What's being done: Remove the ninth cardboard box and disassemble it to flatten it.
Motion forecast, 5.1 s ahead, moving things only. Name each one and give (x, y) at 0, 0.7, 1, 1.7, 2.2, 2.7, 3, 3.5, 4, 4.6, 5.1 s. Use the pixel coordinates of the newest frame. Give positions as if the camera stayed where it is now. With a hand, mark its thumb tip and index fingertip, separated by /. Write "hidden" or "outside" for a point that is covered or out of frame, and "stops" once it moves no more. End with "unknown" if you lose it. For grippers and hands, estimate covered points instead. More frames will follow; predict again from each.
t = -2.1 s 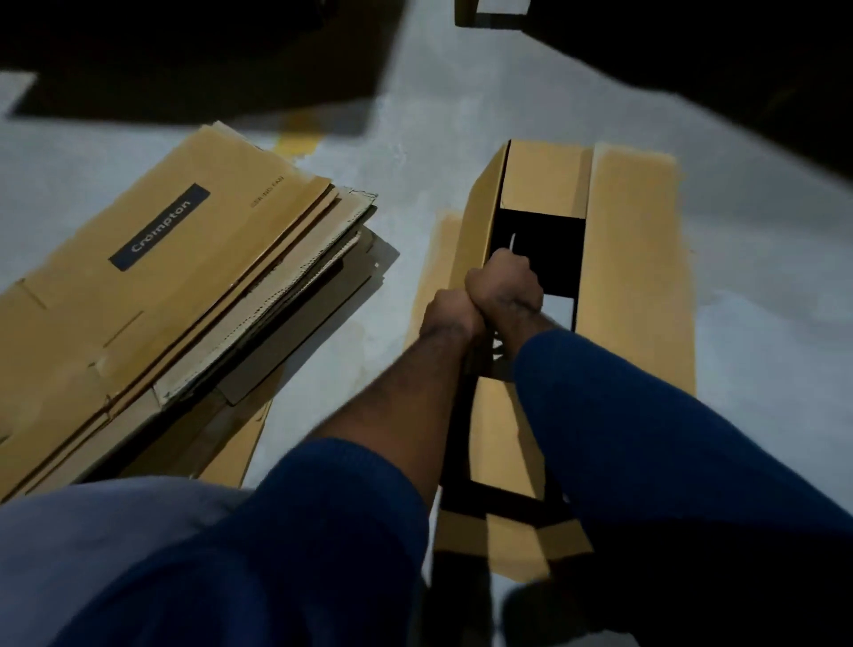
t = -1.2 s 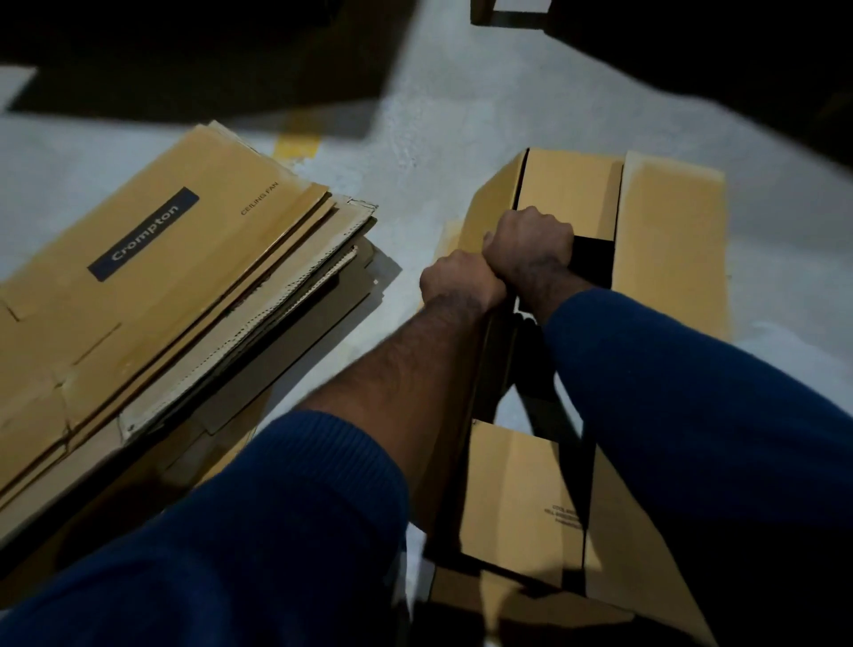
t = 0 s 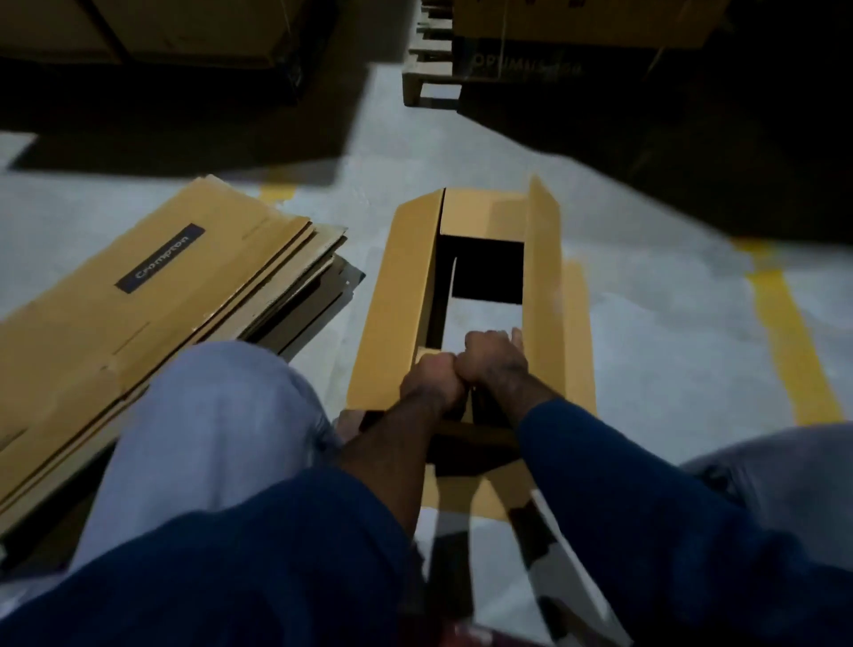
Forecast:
brown cardboard box: (475, 320) (494, 322) (492, 318) (486, 319) (484, 322) (486, 321) (485, 323) (490, 319) (492, 321) (489, 333) (490, 333)
left hand: (459, 379)/(459, 381) (514, 363)/(495, 370) (527, 368)/(510, 368) (522, 345)/(512, 341) (519, 306)/(514, 311) (570, 325)/(553, 341) (569, 337)/(557, 345) (541, 339)/(511, 351) (485, 331)/(458, 355) (440, 433)/(444, 431) (464, 431)/(464, 428)
right hand: (461, 352)/(471, 351) (563, 385)/(572, 378) (559, 371)/(568, 373) (558, 332)/(570, 332) (556, 267)/(565, 267) (555, 247)/(569, 242) (558, 238)/(566, 246) (547, 241)/(558, 251) (503, 316)/(515, 376) (496, 439)/(491, 433) (505, 446)/(499, 438)

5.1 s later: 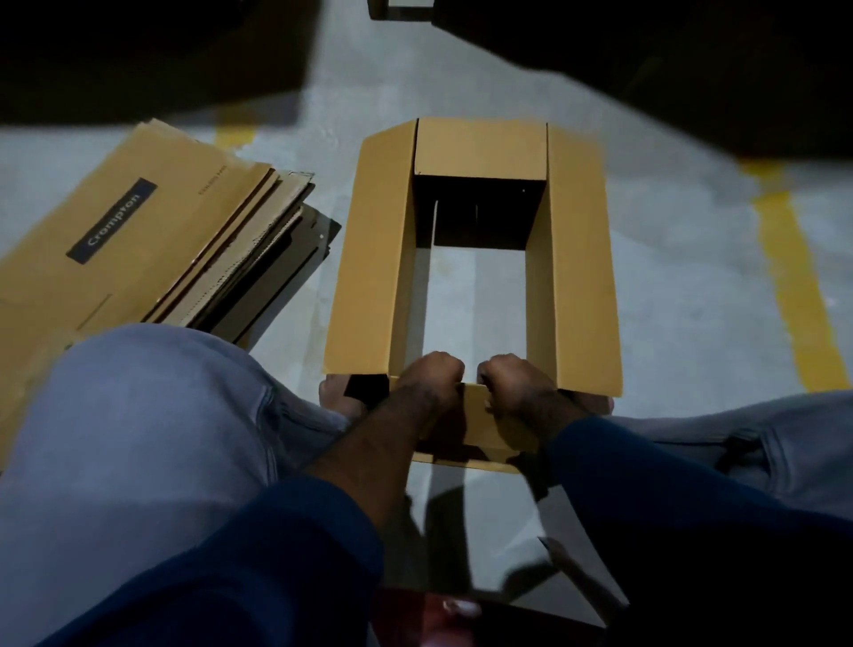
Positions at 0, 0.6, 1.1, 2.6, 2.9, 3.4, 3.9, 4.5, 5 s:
brown cardboard box: (475, 283) (474, 283) (476, 292) (478, 272) (478, 273) (477, 268) (473, 282) (453, 278) (487, 236)
left hand: (451, 387)/(450, 384) (476, 399)/(472, 391) (460, 230)/(457, 227) (436, 125)/(439, 115) (431, 117)/(439, 112) (457, 203)/(454, 188) (523, 394)/(504, 391) (549, 395)/(506, 364) (526, 318)/(531, 325)
right hand: (493, 400)/(487, 392) (524, 389)/(521, 387) (482, 234)/(480, 223) (515, 125)/(512, 116) (515, 129)/(512, 116) (515, 194)/(513, 157) (559, 381)/(582, 367) (542, 336)/(533, 354) (543, 311)/(529, 319)

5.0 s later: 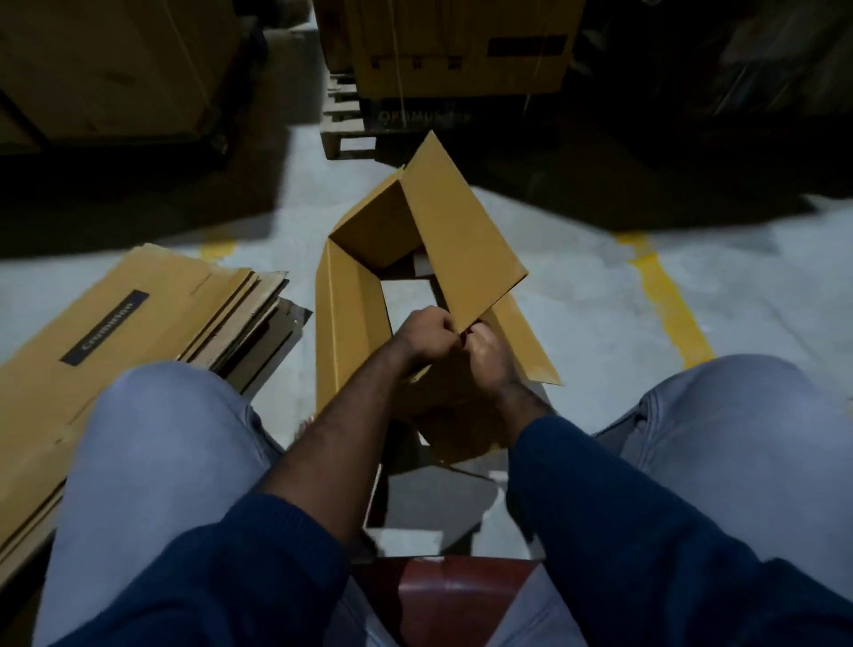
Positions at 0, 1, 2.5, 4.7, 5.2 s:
brown cardboard box: (420, 293) (411, 314) (452, 269) (476, 332) (480, 354)
left hand: (453, 344)/(455, 347) (337, 223)/(348, 257) (335, 343)/(361, 297) (408, 283)/(376, 289) (432, 398)/(425, 343)
right hand: (462, 336)/(457, 347) (460, 353)/(440, 309) (410, 292)/(421, 285) (561, 322)/(552, 341) (577, 335)/(569, 342)

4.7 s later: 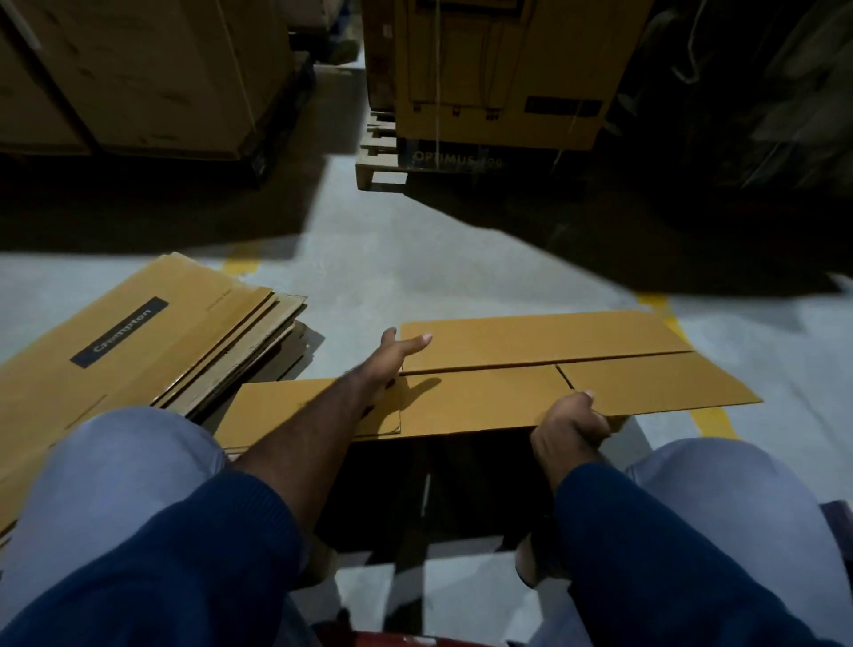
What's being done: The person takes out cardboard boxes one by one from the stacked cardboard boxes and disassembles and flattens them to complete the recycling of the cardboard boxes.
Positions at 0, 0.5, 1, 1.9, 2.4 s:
brown cardboard box: (493, 387) (498, 414) (487, 415) (83, 291) outside
left hand: (431, 332)/(396, 331) (444, 456)/(441, 394) (413, 401)/(431, 380) outside outside
right hand: (583, 389)/(571, 407) (600, 407)/(590, 411) (566, 371)/(564, 376) (145, 179)/(150, 180) outside/(6, 198)

